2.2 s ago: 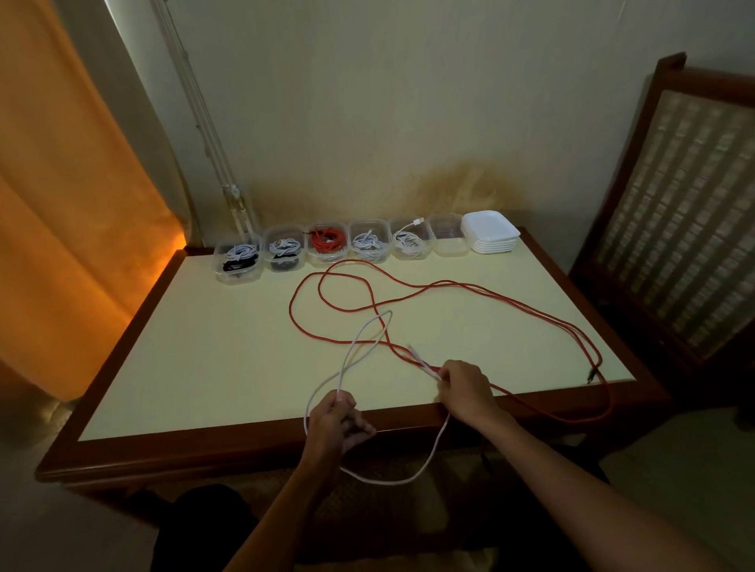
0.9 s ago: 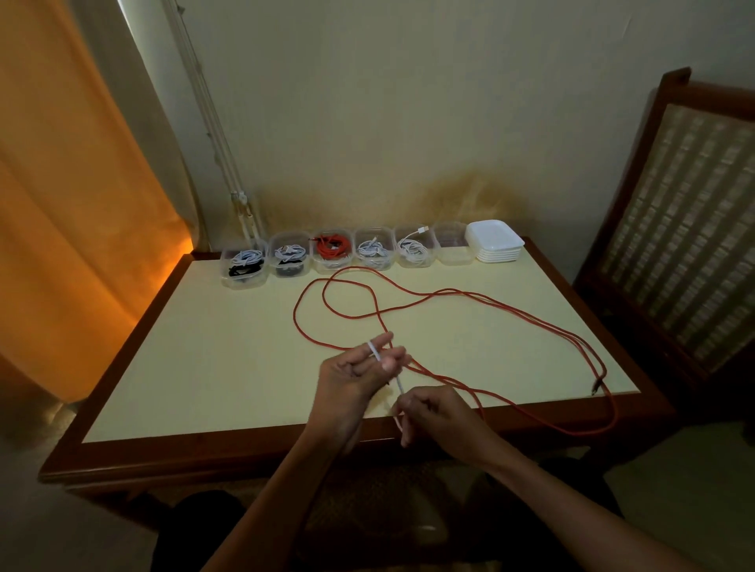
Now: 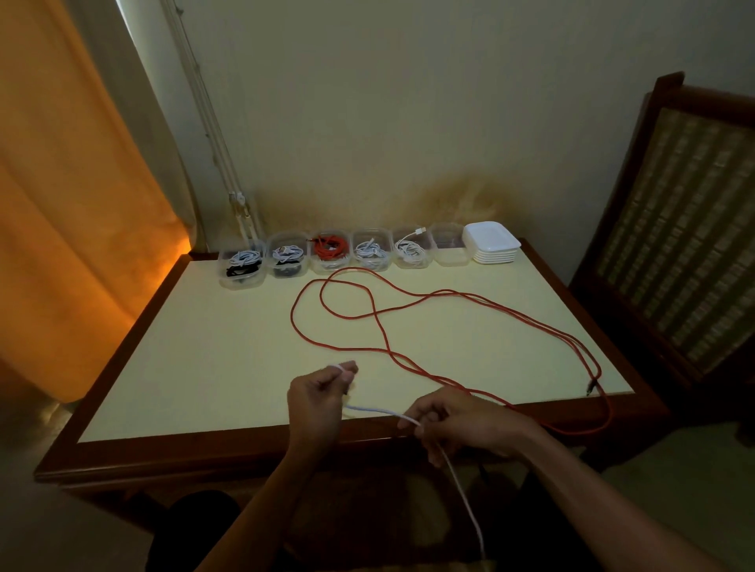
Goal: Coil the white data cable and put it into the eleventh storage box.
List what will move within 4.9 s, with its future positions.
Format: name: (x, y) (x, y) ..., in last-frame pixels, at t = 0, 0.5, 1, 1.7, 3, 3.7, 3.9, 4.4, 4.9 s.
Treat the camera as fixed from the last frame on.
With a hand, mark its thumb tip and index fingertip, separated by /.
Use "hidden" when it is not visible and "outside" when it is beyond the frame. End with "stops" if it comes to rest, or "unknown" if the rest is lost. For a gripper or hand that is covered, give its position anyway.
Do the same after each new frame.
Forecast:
white data cable: (389, 413) (400, 381) (384, 392) (378, 408) (379, 404) (385, 373) (367, 366) (377, 405) (375, 433)
left hand: (347, 373)/(355, 365) (399, 401)/(424, 399) (382, 376)/(399, 387) (376, 405)/(393, 419) (379, 388)/(389, 417) (392, 374)/(402, 400) (372, 367)/(385, 381) (382, 393)/(389, 419) (376, 392)/(381, 426)
right hand: (418, 428)/(400, 428) (419, 364)/(400, 365) (398, 382)/(386, 389) (387, 386)/(384, 397) (386, 382)/(380, 385) (394, 385)/(387, 405) (365, 456)/(357, 442) (386, 387)/(381, 395) (382, 392)/(391, 418)

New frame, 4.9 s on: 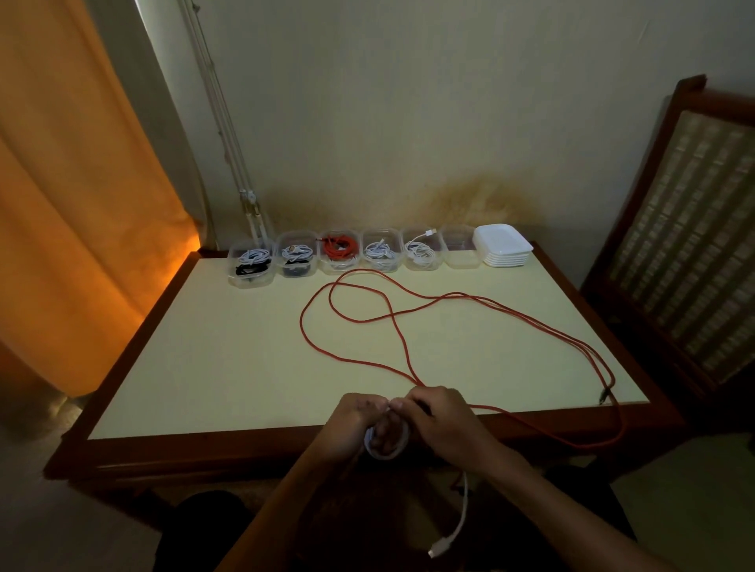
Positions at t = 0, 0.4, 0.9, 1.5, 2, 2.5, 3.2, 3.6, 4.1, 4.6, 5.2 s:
white data cable: (387, 439) (399, 418) (399, 416) (394, 416) (376, 410) (374, 430) (388, 416) (396, 421) (399, 408) (394, 463) (405, 399)
left hand: (388, 397)/(394, 432) (394, 393)/(400, 407) (391, 389)/(394, 411) (389, 392)/(387, 410) (370, 390)/(366, 399) (365, 406)/(376, 407) (376, 398)/(382, 390) (390, 402)/(402, 395) (396, 413)/(385, 422) (381, 432)/(385, 434) (359, 404)/(367, 408)
right hand: (395, 397)/(403, 424) (399, 376)/(406, 406) (396, 401)/(382, 410) (389, 420)/(384, 379) (403, 427)/(384, 413) (411, 408)/(399, 408) (406, 409)/(394, 408) (401, 418)/(394, 407) (397, 412)/(398, 392) (377, 437)/(391, 451) (421, 394)/(407, 401)

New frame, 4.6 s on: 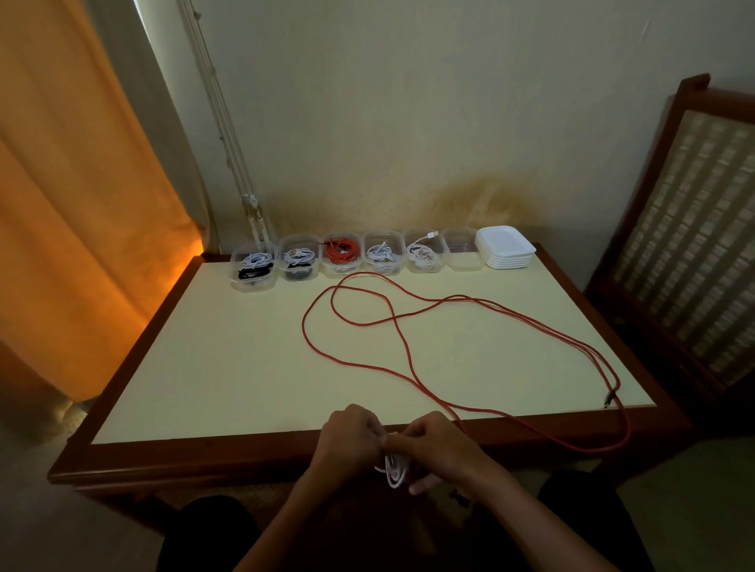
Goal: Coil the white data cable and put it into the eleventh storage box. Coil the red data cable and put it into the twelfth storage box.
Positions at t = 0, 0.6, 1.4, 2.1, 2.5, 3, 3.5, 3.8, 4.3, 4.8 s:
white data cable: (395, 468) (406, 403) (397, 433) (397, 431) (422, 372) (457, 292) (463, 240) (461, 247) stops
long red data cable: (425, 310) (425, 310) (425, 310) (425, 310) (425, 310) (425, 310) (425, 310) (425, 310) (415, 318) (427, 327)
left hand: (382, 437)/(387, 439) (361, 408)/(369, 412) (384, 434)/(408, 433) (387, 415)/(393, 404) (390, 356)/(395, 352) (405, 309)/(401, 297) (405, 306)/(400, 302) (402, 304)/(400, 302) (375, 342)/(389, 330) (423, 400)/(434, 396)
right hand: (379, 441)/(392, 456) (423, 398)/(408, 405) (410, 419)/(399, 429) (422, 417)/(410, 416) (444, 372)/(439, 364) (471, 296)/(467, 292) (469, 237)/(472, 240) (468, 262)/(461, 262) (412, 370)/(419, 375) (451, 350)/(452, 347)

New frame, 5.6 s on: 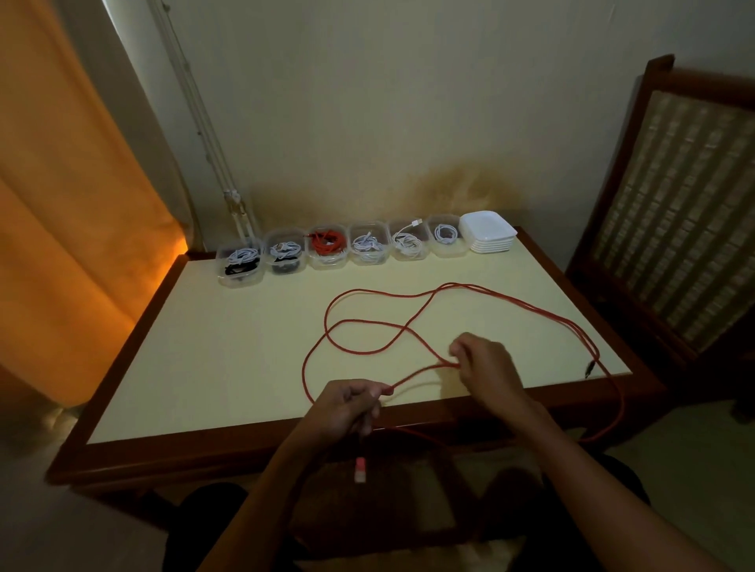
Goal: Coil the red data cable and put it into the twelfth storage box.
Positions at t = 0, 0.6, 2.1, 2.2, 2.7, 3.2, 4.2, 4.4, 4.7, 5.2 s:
long red data cable: (407, 329) (406, 323) (389, 343) (388, 345) (413, 313) (416, 311) (423, 299) stops
left hand: (378, 388)/(393, 395) (382, 382)/(394, 391) (374, 360)/(398, 372) (355, 347)/(399, 359) (404, 389)/(422, 395) (408, 441)/(416, 456) (400, 391)/(408, 422) (407, 383)/(415, 413) (407, 387)/(413, 411) (379, 363)/(387, 375)
right hand: (454, 347)/(448, 352) (424, 349)/(414, 357) (407, 370)/(395, 381) (398, 390)/(385, 404) (415, 385)/(407, 401) (419, 430)/(429, 427) (416, 373)/(416, 390) (416, 367)/(420, 383) (413, 388)/(403, 395) (381, 418)/(370, 441)

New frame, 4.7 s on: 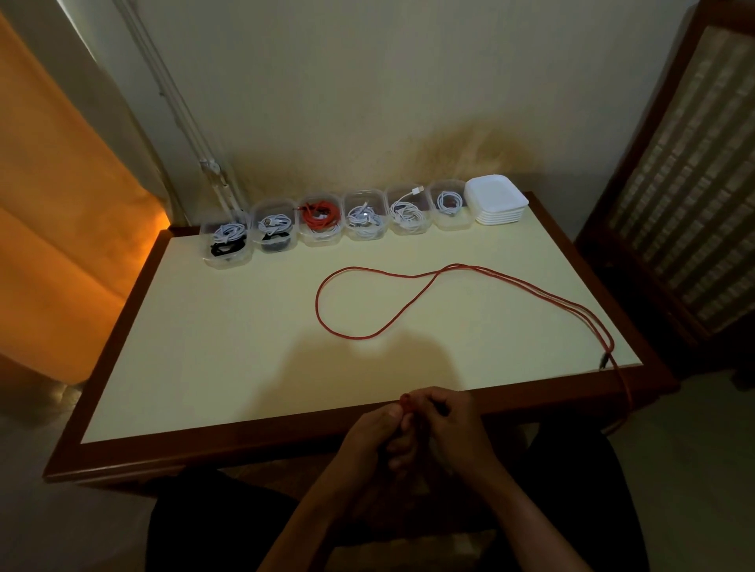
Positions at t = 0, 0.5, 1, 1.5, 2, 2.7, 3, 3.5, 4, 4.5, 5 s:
long red data cable: (421, 292) (419, 294) (418, 292) (421, 289) (426, 287) (426, 285) (427, 284) (426, 286) (426, 292) (406, 324) (398, 356)
left hand: (402, 405)/(408, 431) (372, 378)/(381, 389) (382, 402)/(396, 431) (372, 369)/(392, 381) (355, 348)/(354, 342) (404, 392)/(409, 417) (397, 400)/(400, 415) (353, 377)/(366, 397) (375, 378)/(381, 418) (354, 360)/(360, 370) (389, 387)/(391, 418)
right hand: (410, 395)/(399, 405) (375, 433)/(364, 455) (387, 400)/(396, 409) (401, 390)/(385, 395) (384, 435)/(383, 444) (403, 360)/(399, 378) (395, 365)/(387, 378) (370, 410)/(370, 433) (385, 374)/(393, 393) (370, 413)/(362, 425) (392, 359)/(395, 384)

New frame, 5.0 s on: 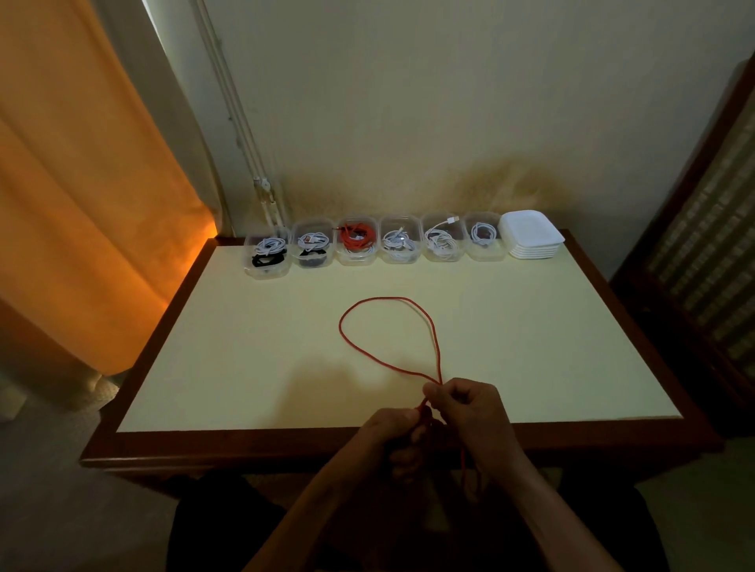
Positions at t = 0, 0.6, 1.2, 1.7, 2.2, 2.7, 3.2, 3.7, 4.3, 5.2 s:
long red data cable: (431, 380) (391, 400) (397, 393) (359, 382) (411, 404) (356, 388) (396, 399) (351, 349) (419, 409) (411, 394)
left hand: (420, 409)/(420, 441) (396, 394)/(404, 424) (381, 383)/(383, 411) (315, 399)/(317, 412) (395, 388)/(398, 418) (377, 394)/(375, 397) (386, 383)/(380, 405) (357, 331)/(364, 331) (431, 404)/(429, 425) (406, 354)/(426, 403)
right hand: (425, 383)/(425, 407) (407, 412)/(403, 429) (427, 409)/(420, 395) (505, 403)/(495, 394) (410, 394)/(404, 386) (409, 411)/(410, 423) (420, 406)/(415, 412) (399, 444)/(390, 452) (421, 387)/(431, 397) (429, 366)/(422, 382)

